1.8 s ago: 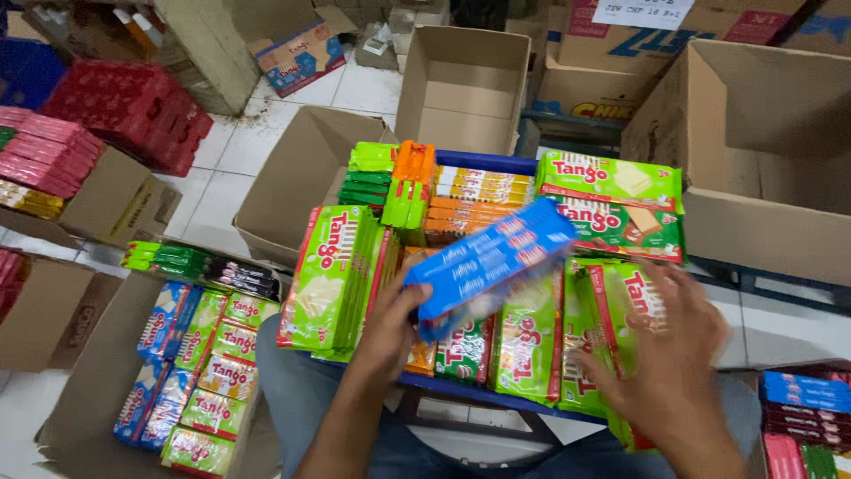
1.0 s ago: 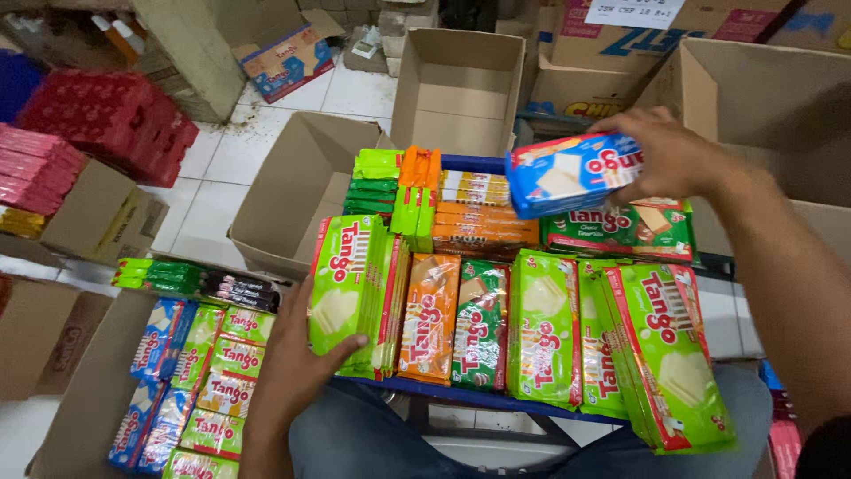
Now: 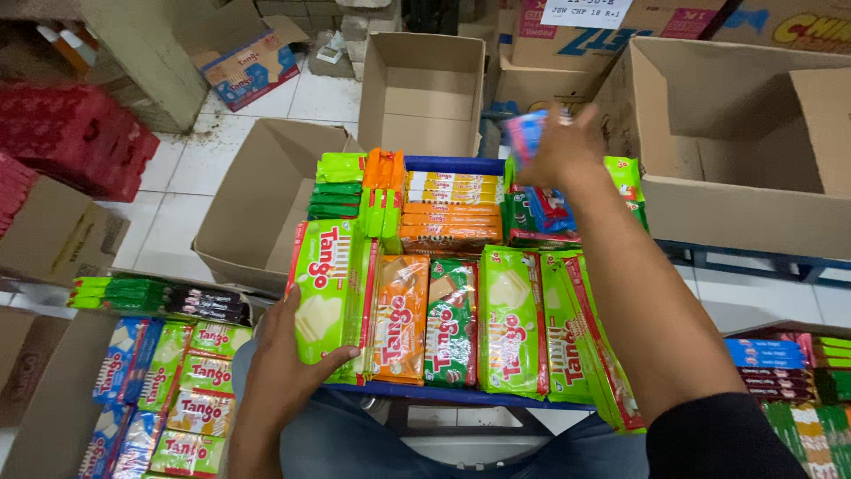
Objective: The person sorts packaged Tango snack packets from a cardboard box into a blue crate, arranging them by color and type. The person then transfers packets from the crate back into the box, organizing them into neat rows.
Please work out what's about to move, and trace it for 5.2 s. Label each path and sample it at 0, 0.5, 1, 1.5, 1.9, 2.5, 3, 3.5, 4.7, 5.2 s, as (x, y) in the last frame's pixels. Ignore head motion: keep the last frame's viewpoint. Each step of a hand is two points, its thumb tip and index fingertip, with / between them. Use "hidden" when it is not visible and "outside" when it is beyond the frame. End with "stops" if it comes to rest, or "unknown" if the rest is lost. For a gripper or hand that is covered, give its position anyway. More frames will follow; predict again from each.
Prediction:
stack of blue Tango packets: (543, 160) (451, 163) (446, 164) (449, 173) (456, 171) stops
stack of light green Tango packets: (332, 290) (330, 289) (334, 288) (332, 290) (332, 288) (361, 256) (450, 201) stops
left hand: (352, 357)/(299, 295) (357, 359)/(301, 297) (359, 360)/(301, 295) (360, 363)/(302, 297) (359, 355)/(302, 294) (448, 383)/(368, 325) (374, 342)/(340, 298) (381, 349)/(350, 309) (506, 292)/(480, 271) (517, 269)/(508, 250)
right hand: (515, 192)/(549, 122) (459, 193)/(417, 158) (460, 192)/(416, 155) (453, 210)/(419, 164) (436, 215)/(413, 162) (363, 307)/(388, 234) (445, 243)/(419, 171) (433, 251)/(409, 183) (438, 242)/(413, 184) (439, 245)/(415, 184)

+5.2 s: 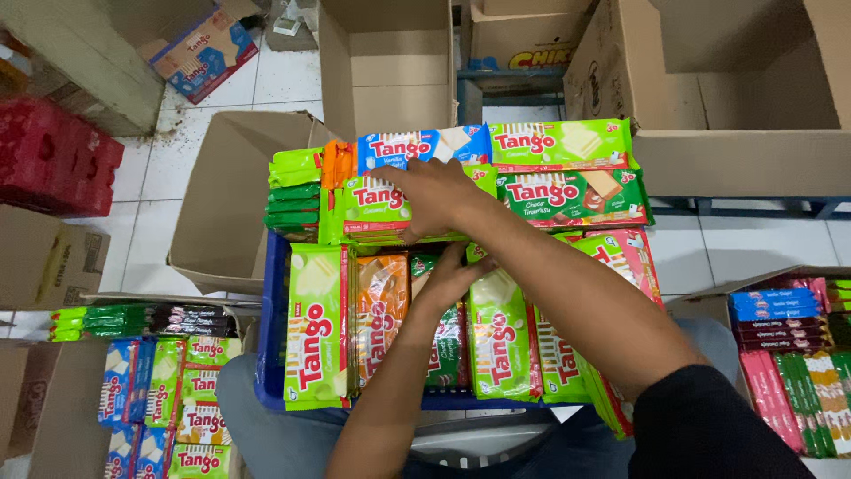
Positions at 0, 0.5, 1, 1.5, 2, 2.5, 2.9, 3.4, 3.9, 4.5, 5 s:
thin stack of light green Tango packets: (316, 325) (316, 325) (316, 325) (318, 322) (347, 341) (439, 311) stops
stack of light green Tango packets: (605, 333) (605, 333) (605, 333) (605, 333) (620, 334) (623, 331) (624, 335) (564, 347) (345, 438) (383, 321) (379, 320)
left hand: (499, 261)/(489, 238) (387, 269)/(370, 253) (386, 272)/(385, 259) (359, 376)/(281, 324) (378, 403)/(310, 340) (468, 362)/(410, 312) (449, 355)/(407, 308) (467, 399)/(450, 341) outside/(332, 388) (376, 351)/(348, 300) (384, 346)/(346, 292)
right hand: (409, 247)/(375, 181) (411, 253)/(381, 193) (413, 253)/(374, 219) (537, 308)/(533, 239) (601, 336)/(632, 270) (601, 336)/(632, 272) (602, 342)/(664, 277) (560, 398)/(593, 311) (359, 447)/(314, 470) (614, 345)/(628, 297) (628, 335)/(649, 282)

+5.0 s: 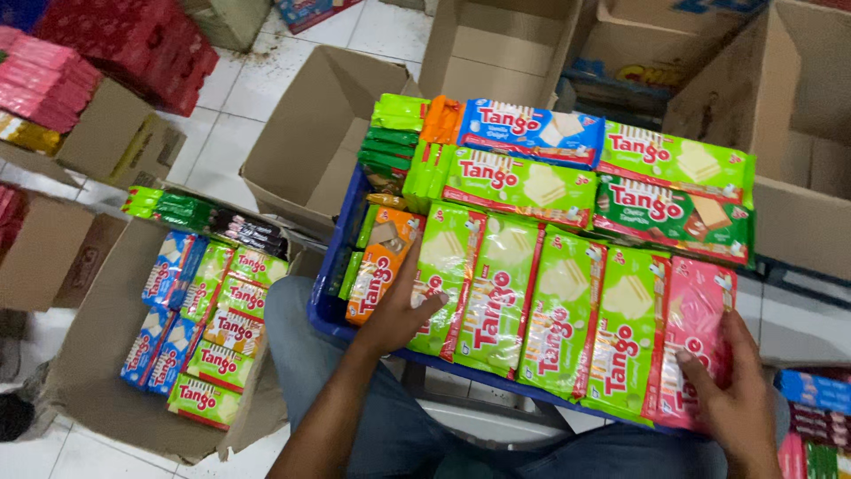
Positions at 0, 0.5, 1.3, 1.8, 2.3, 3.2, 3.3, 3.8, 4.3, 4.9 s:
stack of dark brown wafer packets: (249, 230) (249, 230) (249, 230) (249, 230) (249, 230) (269, 236) (273, 236) (209, 284) (614, 319) (726, 203)
left hand: (447, 300)/(423, 240) (473, 312)/(473, 249) (473, 318)/(467, 252) (468, 316)/(461, 255) (330, 438)/(309, 387) (293, 240)/(282, 251) (296, 241)/(287, 249) (225, 344)/(211, 311) (487, 468)/(477, 363) (354, 463)/(336, 417)
right hand: (690, 366)/(729, 321) (666, 345)/(669, 307) (615, 347)/(633, 304) (612, 347)/(630, 304) (494, 354)/(493, 324) (284, 421)/(281, 415) (286, 423)/(285, 418) (267, 421)/(268, 376) (602, 384)/(658, 329) (678, 267)/(749, 241)

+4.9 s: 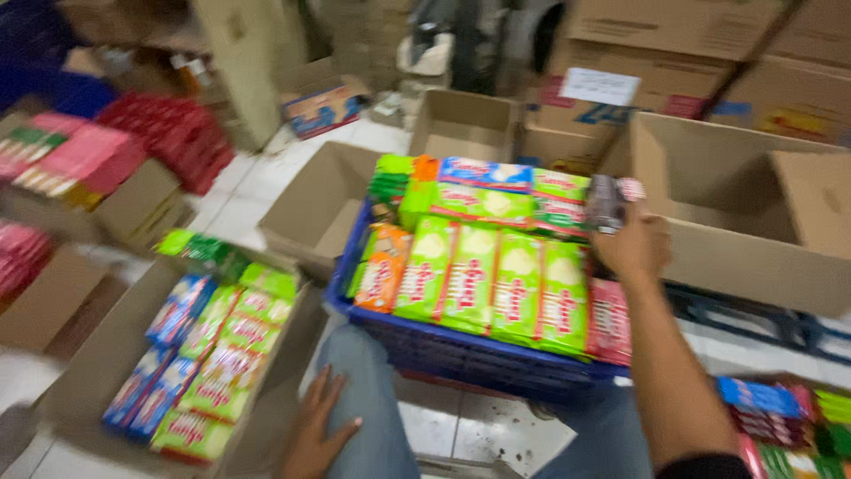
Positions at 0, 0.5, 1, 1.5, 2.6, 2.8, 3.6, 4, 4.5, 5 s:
stack of dark brown wafer packets: (614, 204) hidden hidden hidden (633, 224) stops
stack of dark green Tango packets: (213, 255) (213, 255) (220, 251) (225, 259) (567, 276) (578, 275) stops
left hand: (358, 424)/(345, 381) (319, 367)/(303, 343) (213, 249)/(212, 271) (225, 256)/(217, 264) (570, 372)/(577, 359) (583, 434)/(603, 453) (466, 397)/(512, 447) (373, 391)/(404, 396) (219, 270)/(200, 271) (211, 247)/(180, 234)
right hand: (590, 238)/(628, 219) (314, 327)/(301, 309) (303, 321)/(297, 300) (304, 325)/(299, 301) (593, 314)/(599, 306) (613, 305)/(614, 303) (296, 380)/(287, 364) (121, 423)/(114, 412) (290, 302)/(285, 282) (315, 329)/(313, 304)

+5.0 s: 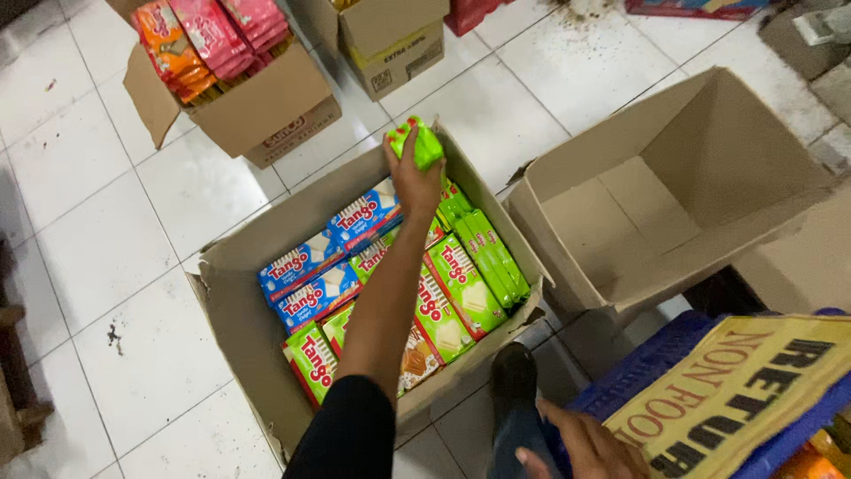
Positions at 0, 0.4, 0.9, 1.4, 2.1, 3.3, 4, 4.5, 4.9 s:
bundle of lime green Tango packets: (416, 144) (520, 258) outside outside outside stops
bundle of light green Tango packets: (465, 283) (465, 283) (465, 283) (465, 283) (465, 283) (465, 283) (474, 298) (456, 439) outside
left hand: (444, 170)/(419, 132) (551, 348)/(498, 264) unknown
right hand: (526, 455)/(543, 405) outside/(637, 431) unknown

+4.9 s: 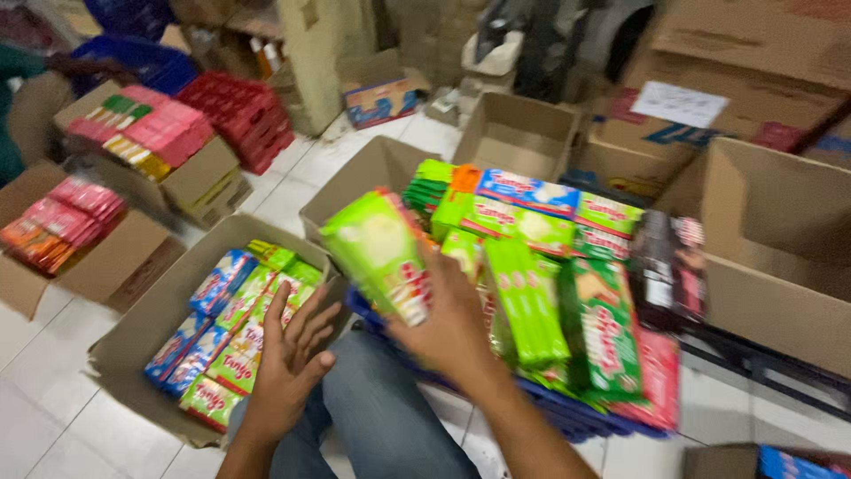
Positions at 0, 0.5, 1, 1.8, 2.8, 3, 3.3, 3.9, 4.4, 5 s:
bundle of light green Tango packets: (383, 255) (609, 266) (648, 280) stops
light green Tango packet: (211, 400) (211, 400) (211, 400) (219, 405) (187, 362) (224, 316) (331, 283) (403, 246) (398, 250) (395, 261)
left hand: (329, 360)/(287, 288) outside/(150, 422) outside/(176, 478) (248, 392)/(212, 428) (216, 359)/(175, 380) (245, 336)/(206, 333) (283, 374)/(275, 350) (324, 417)/(311, 380) (328, 414)/(317, 381) (323, 414)/(321, 391)
right hand: (393, 321)/(422, 245) (599, 300)/(643, 266) (462, 273)/(487, 228) (239, 396)/(234, 380) (236, 376)/(235, 354) (247, 353)/(252, 321) (331, 309)/(348, 286) (385, 277)/(419, 251) (377, 295)/(399, 260) (326, 324)/(322, 307)

